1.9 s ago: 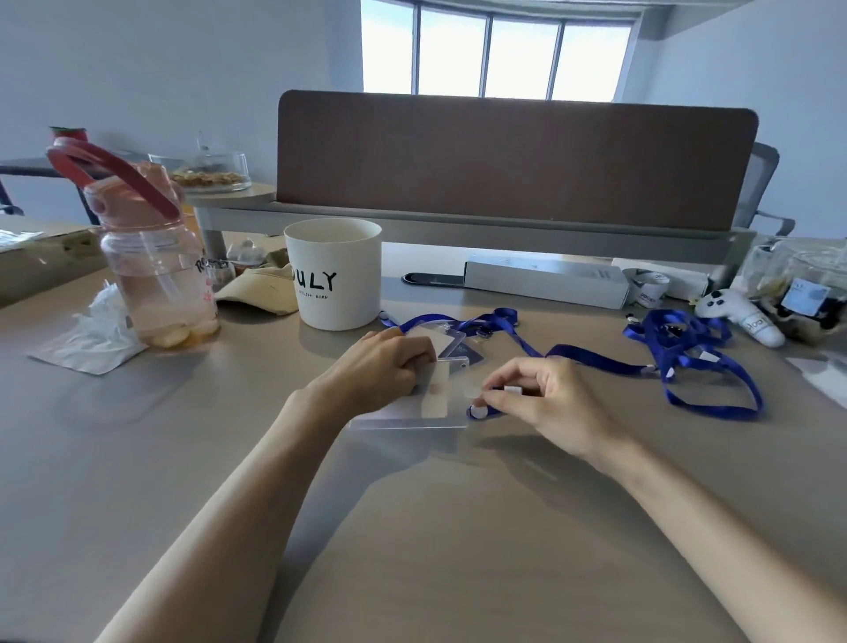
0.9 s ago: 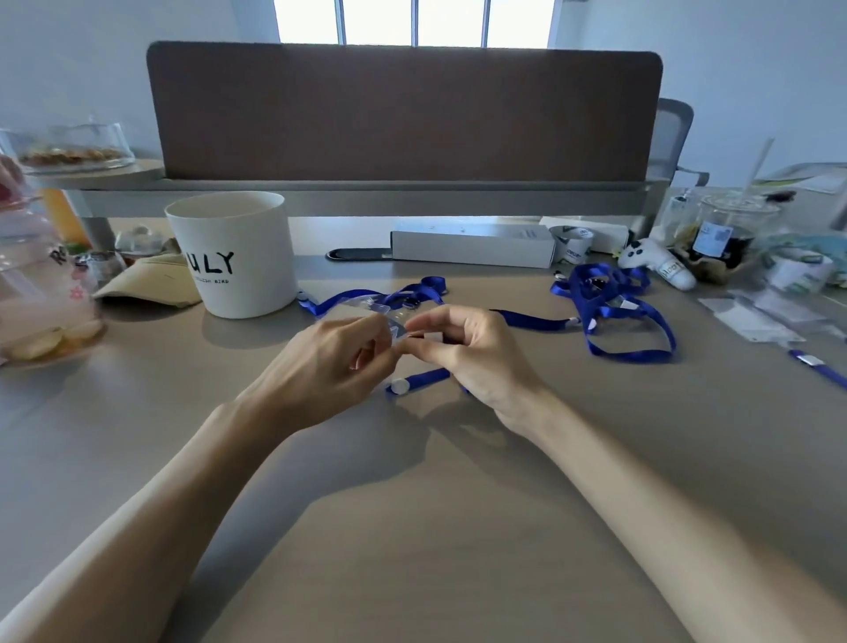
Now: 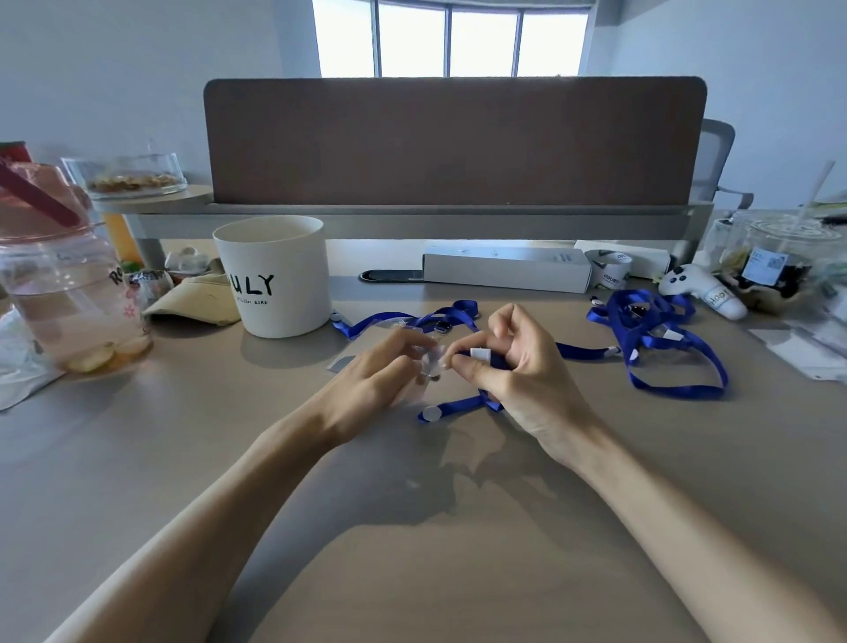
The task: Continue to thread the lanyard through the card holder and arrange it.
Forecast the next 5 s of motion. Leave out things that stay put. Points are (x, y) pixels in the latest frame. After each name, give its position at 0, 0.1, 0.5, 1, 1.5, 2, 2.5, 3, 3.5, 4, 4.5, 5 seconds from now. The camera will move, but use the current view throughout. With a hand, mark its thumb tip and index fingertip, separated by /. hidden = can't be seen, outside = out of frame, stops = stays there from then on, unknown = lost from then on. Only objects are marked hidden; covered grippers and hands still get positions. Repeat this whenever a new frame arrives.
clear card holder with grey-striped white card: (390, 387) (387, 412) (356, 409) (337, 393) stops
blue lanyard: (562, 351) (568, 352) (512, 370) (489, 363) (516, 375) (513, 319) (461, 325) (257, 207) (250, 180) (247, 213) (247, 213) (253, 229)
left hand: (422, 367)/(443, 347) (422, 360)/(437, 346) (407, 361)/(396, 334) (465, 405)/(476, 347) (461, 405)/(525, 409) (430, 330)/(439, 334) (426, 279)/(460, 278) (212, 182)/(207, 239) (235, 190)/(236, 184) (314, 192)/(332, 194) (363, 234)/(381, 242) (242, 189)/(239, 205)
right hand: (457, 364)/(501, 347) (456, 356)/(495, 339) (473, 374)/(476, 355) (493, 321)/(487, 314) (550, 273)/(546, 266) (592, 274)/(589, 267) (474, 339)/(480, 367) (291, 191)/(299, 216) (283, 208)/(274, 211) (369, 219)/(352, 213) (448, 278)/(430, 276) (348, 232)/(338, 227)

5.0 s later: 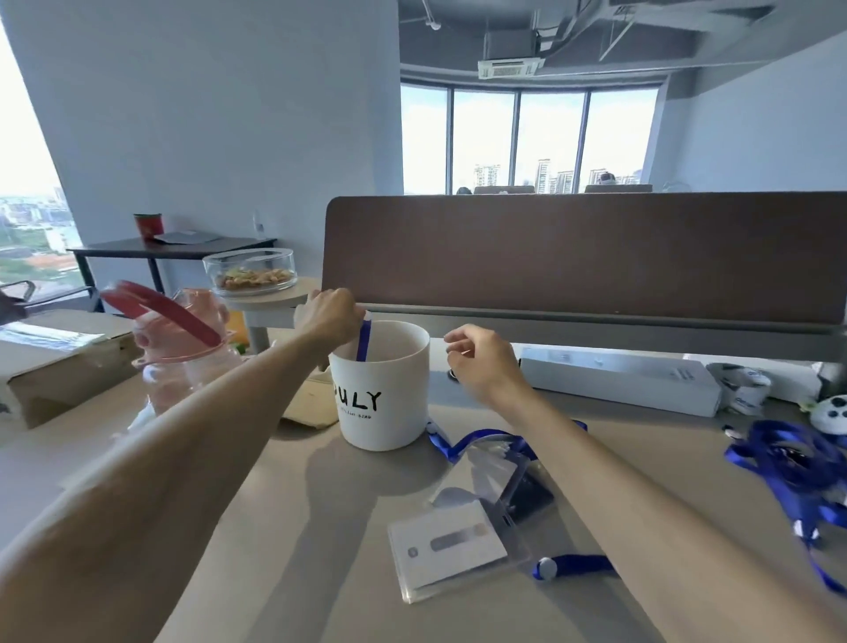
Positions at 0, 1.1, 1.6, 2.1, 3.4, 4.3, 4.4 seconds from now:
blue lanyard: (814, 517) (814, 517) (765, 496) (708, 445) (650, 482) (634, 473) (642, 476)
tangled blue lanyard with metal clip: (787, 453) (787, 453) (787, 453) (809, 469) outside outside outside
left hand: (356, 302)/(352, 316) (551, 355)/(562, 365) (843, 538)/(805, 532) (823, 473)/outside (663, 406)/(668, 415) (614, 391)/(623, 402) (625, 389)/(637, 404)
right hand: (457, 350)/(445, 343) (608, 393)/(587, 385) outside outside (827, 478)/(804, 421) outside/(840, 469) (832, 505)/(810, 456)

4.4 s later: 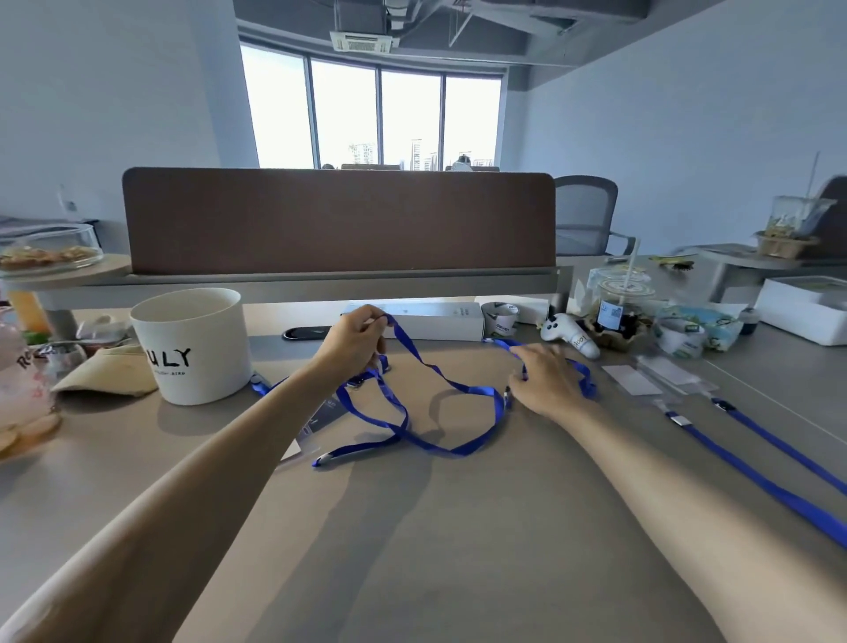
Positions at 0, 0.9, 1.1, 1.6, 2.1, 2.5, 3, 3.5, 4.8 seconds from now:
clear card holder with grey-striped white card: (291, 448) (291, 448) (291, 448) (291, 448) (291, 448) (291, 448) (291, 448) (291, 448) (257, 457)
blue lanyard: (437, 391) (322, 435) (310, 438) (330, 366) (369, 318) (383, 311) (404, 306) (425, 377) (398, 475)
tangled blue lanyard with metal clip: (549, 369) (526, 387) stops
left hand: (379, 316)/(389, 326) (284, 329)/(303, 339) (272, 330)/(290, 340) (309, 309)/(327, 308) (370, 254)/(373, 268) (387, 317)/(400, 328) (355, 397)/(365, 380) (337, 289)/(353, 309) (292, 444)/(251, 403)
right hand: (516, 376)/(512, 350) (304, 372)/(304, 388) (307, 375)/(309, 388) (337, 291)/(333, 289) (388, 215)/(388, 213) (425, 201)/(424, 196) (428, 199)/(424, 194) (358, 308)/(356, 303) (334, 416)/(330, 423)

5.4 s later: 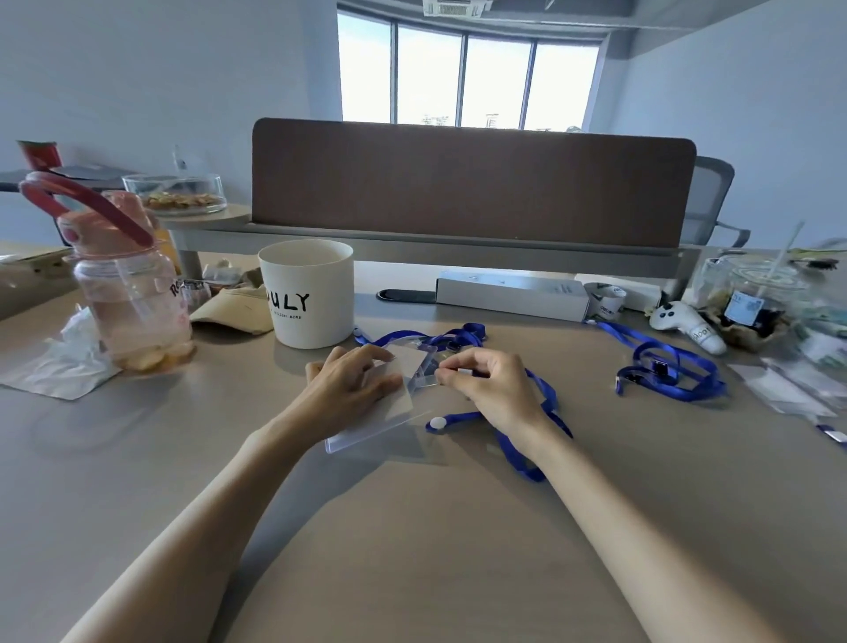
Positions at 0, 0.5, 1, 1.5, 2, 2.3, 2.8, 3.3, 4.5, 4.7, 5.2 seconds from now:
clear card holder with grey-striped white card: (371, 415) (371, 419) (379, 456) (361, 456) (369, 458) (371, 457) (375, 438) (412, 342) (827, 121) outside (788, 396)
blue lanyard: (523, 444) (516, 441) (506, 443) (506, 444) (504, 447) (506, 447) (496, 442) (504, 438) (836, 503) outside outside
left hand: (397, 368)/(396, 357) (401, 372)/(400, 366) (406, 391)/(416, 390) (414, 385)/(419, 394) (411, 385)/(417, 395) (410, 385)/(416, 392) (413, 378)/(413, 369) (384, 344)/(382, 340) (802, 217)/(818, 222) (828, 257)/(838, 259) (762, 416)/(748, 417)
right hand: (440, 370)/(438, 367) (440, 376)/(438, 373) (420, 376)/(433, 367) (421, 367)/(433, 365) (416, 389)/(425, 370) (413, 388)/(428, 378) (429, 372)/(442, 361) (468, 357)/(467, 362) outside outside outside

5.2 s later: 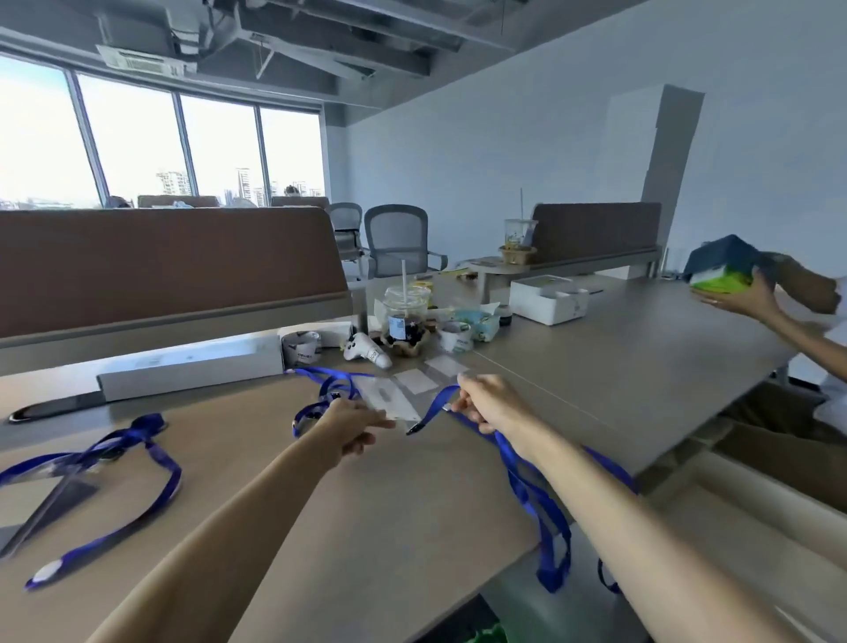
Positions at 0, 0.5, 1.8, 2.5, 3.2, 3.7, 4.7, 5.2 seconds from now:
blue lanyard: (523, 484) (507, 455) (472, 459) (513, 500) (535, 515) (545, 491) (540, 496) (532, 488)
tangled blue lanyard with metal clip: (324, 394) (329, 376) (265, 417) stops
left hand: (383, 417)/(380, 420) (360, 383)/(365, 370) (391, 404)/(397, 406) (446, 439)/(427, 422) (472, 457)/(442, 432) stops
right hand: (461, 378)/(461, 399) (411, 392)/(412, 412) (426, 397)/(423, 412) (502, 465)/(492, 485) (654, 598)/(608, 578) (678, 543)/(668, 503) (678, 523)/(699, 563) (669, 502)/(671, 533)

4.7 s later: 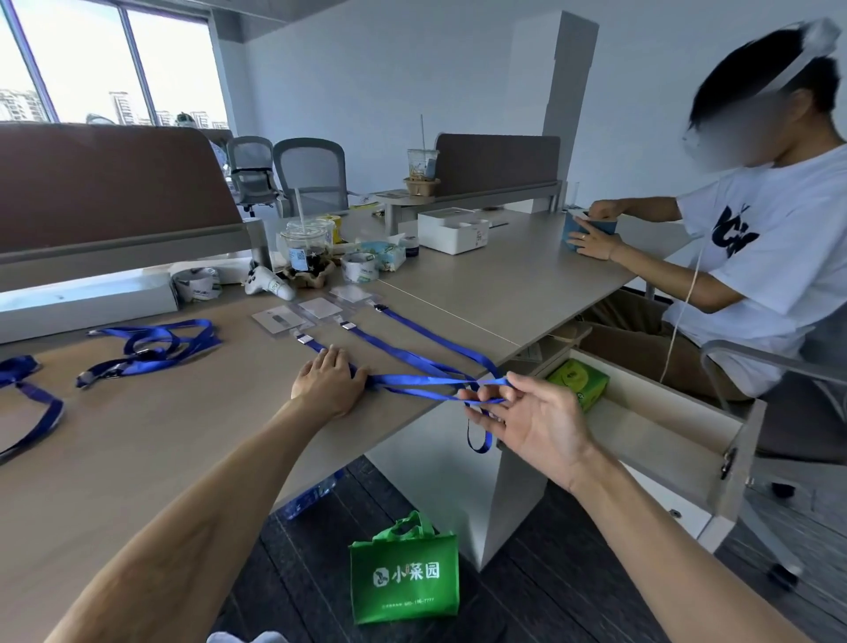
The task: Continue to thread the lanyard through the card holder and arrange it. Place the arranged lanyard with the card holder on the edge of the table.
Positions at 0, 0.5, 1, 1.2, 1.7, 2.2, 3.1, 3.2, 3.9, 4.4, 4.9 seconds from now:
blue lanyard: (417, 384) (412, 380) (392, 395) (395, 397) (402, 397) (416, 383) (316, 357) stops
blue lanyard with round white button: (16, 375) (16, 375) (16, 375) (16, 375) (16, 375) (16, 375) (16, 375) (16, 375) outside outside outside
left hand: (366, 364)/(341, 346) (364, 364)/(340, 346) (345, 361)/(336, 351) (345, 363)/(343, 359) (355, 366)/(349, 363) (373, 375)/(369, 363) outside outside outside outside outside
right hand: (500, 378)/(508, 400) (501, 367)/(497, 386) (428, 401)/(442, 412) (410, 407)/(432, 424) (450, 405)/(455, 410) (493, 401)/(488, 399) outside outside (17, 438)/outside outside outside

